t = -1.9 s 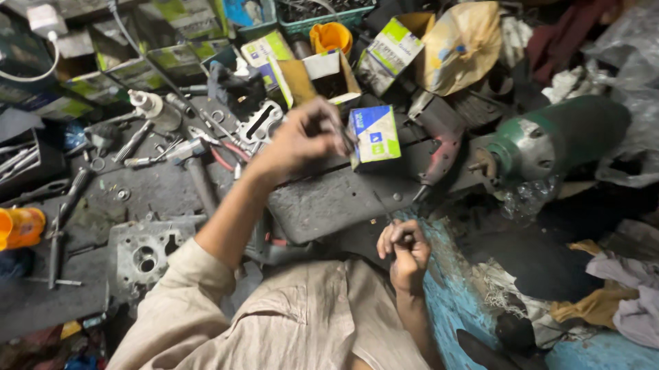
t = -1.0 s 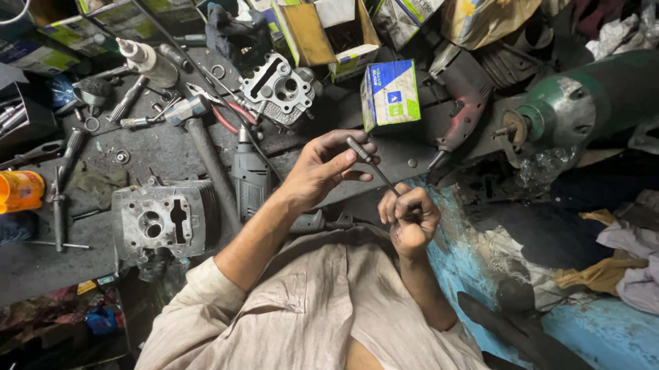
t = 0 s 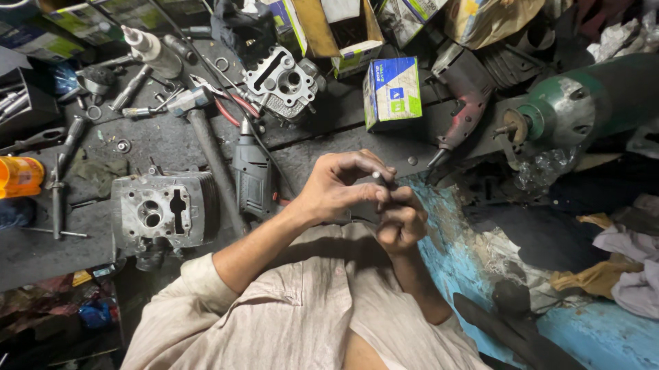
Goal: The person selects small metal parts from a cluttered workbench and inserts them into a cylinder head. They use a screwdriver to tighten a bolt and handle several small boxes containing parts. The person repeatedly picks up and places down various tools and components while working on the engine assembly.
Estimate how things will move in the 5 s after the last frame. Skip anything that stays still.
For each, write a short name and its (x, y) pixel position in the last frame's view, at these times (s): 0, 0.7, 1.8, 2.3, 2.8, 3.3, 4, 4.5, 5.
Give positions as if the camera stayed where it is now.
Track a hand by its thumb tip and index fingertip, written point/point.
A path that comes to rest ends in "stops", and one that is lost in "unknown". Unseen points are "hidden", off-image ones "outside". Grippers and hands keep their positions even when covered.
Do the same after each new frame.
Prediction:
thin steel engine valve: (387, 199) (380, 189) (401, 197) (403, 191) (402, 178) (387, 166) (389, 172) (388, 180) (410, 193)
small metal valve guide: (379, 180) (369, 159) hidden hidden hidden hidden hidden hidden hidden
small metal valve guide: hidden hidden hidden hidden (347, 94) (327, 131) (328, 133) hidden hidden
left hand: (379, 193)/(383, 177) (377, 166)/(376, 165) (358, 36)/(360, 39) (345, 35)/(346, 34) (339, 89)/(346, 76) (317, 129)/(330, 121) (317, 132)/(327, 134) (340, 23)/outside (359, 19)/(356, 21)
right hand: (389, 205)/(388, 212) (383, 210)/(383, 208) (404, 208)/(396, 211) (405, 201)/(397, 204) (406, 189)/(398, 193) (392, 190)/(397, 194) (392, 193)/(394, 200) (391, 201)/(391, 206) (414, 211)/(408, 216)

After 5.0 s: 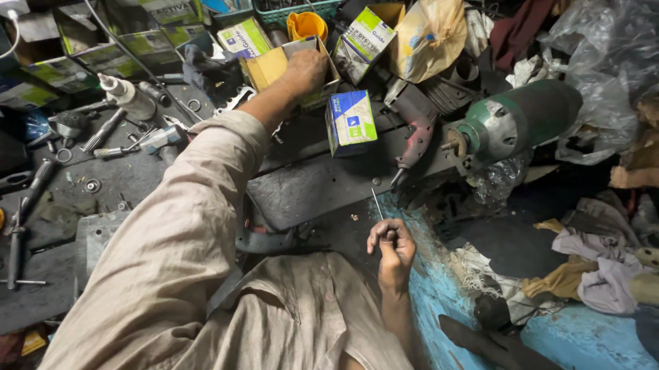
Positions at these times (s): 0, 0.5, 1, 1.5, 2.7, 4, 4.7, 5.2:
thin steel engine valve: (380, 211) (373, 203) (362, 198) (363, 200) (348, 192) (339, 207) (338, 225) (338, 218)
small metal valve guide: hidden hidden hidden hidden (299, 173) (300, 189) (314, 208) hidden
left hand: (321, 65)/(319, 67) (315, 66)/(313, 67) (319, 74)/(315, 64) (317, 78)/(316, 75) (289, 172)/(305, 168) (305, 196)/(305, 185) (316, 210)/(322, 217) (305, 64)/(295, 37)
right hand: (385, 228)/(380, 232) (376, 217)/(372, 221) (367, 210)/(360, 215) (367, 211)/(360, 215) (360, 228)/(362, 225) (361, 232)/(362, 231) (349, 244)/(343, 241) (348, 235)/(350, 242)

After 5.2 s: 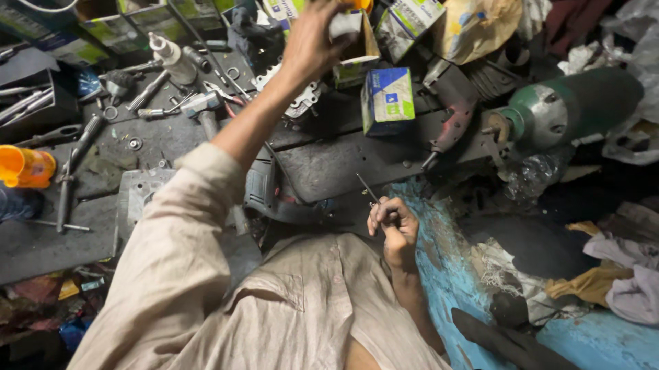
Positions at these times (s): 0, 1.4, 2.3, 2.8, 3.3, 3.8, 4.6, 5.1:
thin steel engine valve: (372, 194) (383, 192) (396, 192) (386, 169) (381, 174) (380, 175) (374, 188) (351, 183)
small metal valve guide: hidden hidden hidden (339, 138) (345, 143) (348, 144) (355, 173) (340, 163)
left hand: (354, 34)/(348, 5) (352, 53)/(354, 55) (350, 76)/(355, 63) (337, 146)/(339, 131) (340, 145)/(347, 134) (340, 139)/(346, 138) (363, 177)/(369, 181) (336, 167)/(350, 169)
right hand: (380, 212)/(382, 219) (393, 204)/(384, 211) (401, 209)/(398, 211) (404, 202)/(403, 201) (395, 200)/(403, 203) (392, 203)/(398, 204) (379, 204)/(383, 210) (362, 199)/(352, 196)

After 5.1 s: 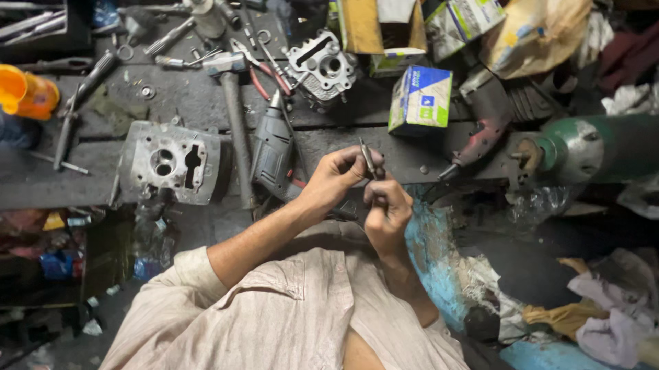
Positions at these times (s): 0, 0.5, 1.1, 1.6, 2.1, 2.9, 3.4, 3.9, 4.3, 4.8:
thin steel engine valve: (374, 181) (280, 162) (297, 159) (362, 117) (397, 81) (446, 30) (425, 21) (403, 11) (384, 3) (329, 7)
small metal valve guide: (368, 159) (265, 142) hidden hidden hidden hidden hidden hidden hidden hidden
left hand: (365, 163)/(376, 167) (280, 158)/(272, 141) (86, 96)/(77, 107) (312, 133)/(318, 112) (237, 153)/(243, 146) (222, 160)/(225, 152) (247, 160)/(252, 152) (285, 172)/(291, 166) (254, 182)/(259, 175) (201, 186)/(208, 179)
right hand: (382, 199)/(373, 195) (293, 166)/(301, 169) (312, 174)/(308, 176) (369, 116)/(363, 115) (342, 70)/(370, 30) (428, 34)/(433, 35) (417, 45)/(421, 44) (423, 12)/(427, 7) (370, 29)/(366, 19) (320, 25)/outside

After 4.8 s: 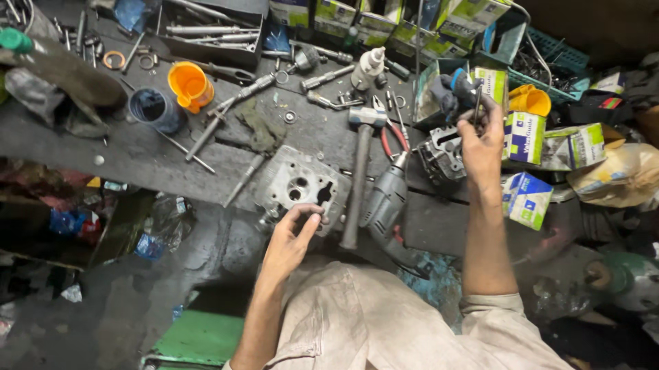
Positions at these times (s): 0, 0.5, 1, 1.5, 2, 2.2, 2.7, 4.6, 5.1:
thin steel engine valve: (477, 107) (387, 140) (291, 174) (316, 214) (291, 235) (281, 234) (163, 180) (280, 179) (263, 167)
left hand: (318, 217)/(322, 211) (285, 176)/(294, 162) (292, 175)/(298, 175) (294, 189)/(299, 188) (276, 236)/(284, 231) (268, 246)/(275, 236) (128, 180)/(140, 179) outside outside
right hand: (460, 115)/(478, 91) (289, 189)/(289, 174) (294, 207)/(295, 202) (332, 244)/(328, 241) (299, 241)/(295, 232) (290, 230)/(286, 222) (185, 189)/(188, 183) (247, 176)/(254, 165) (225, 164)/(229, 149)

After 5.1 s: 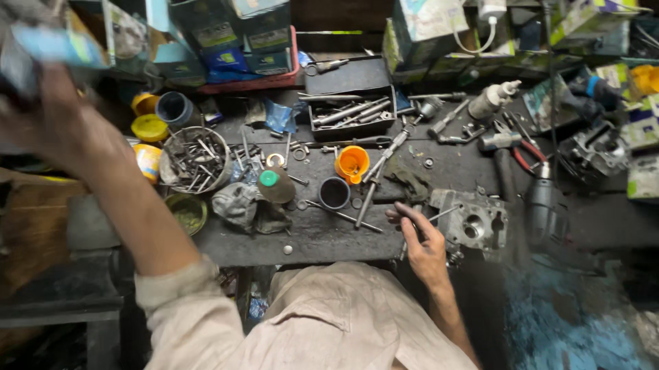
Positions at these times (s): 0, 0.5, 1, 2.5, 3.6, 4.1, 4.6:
thin steel engine valve: (441, 215) (460, 229) (480, 239) hidden (411, 254) hidden hidden
small light blue parts box: (46, 46) (395, 235) (420, 242) (417, 242) (374, 262) hidden hidden
small blue plastic packet: hidden hidden hidden hidden (427, 236) (414, 241) (404, 253)
left hand: (69, 73)/(35, 44) (403, 249)/(405, 219) (418, 251)/(424, 226) (432, 254)/(415, 227) (392, 281)/(391, 254) (410, 250)/(405, 232) (398, 254)/(403, 243)
right hand: (402, 222)/(396, 207) (406, 244)/(411, 230) (431, 255)/(430, 244) (448, 242)/(427, 232) (432, 236)/(423, 219) (408, 246)/(414, 236) (411, 253)/(411, 242)

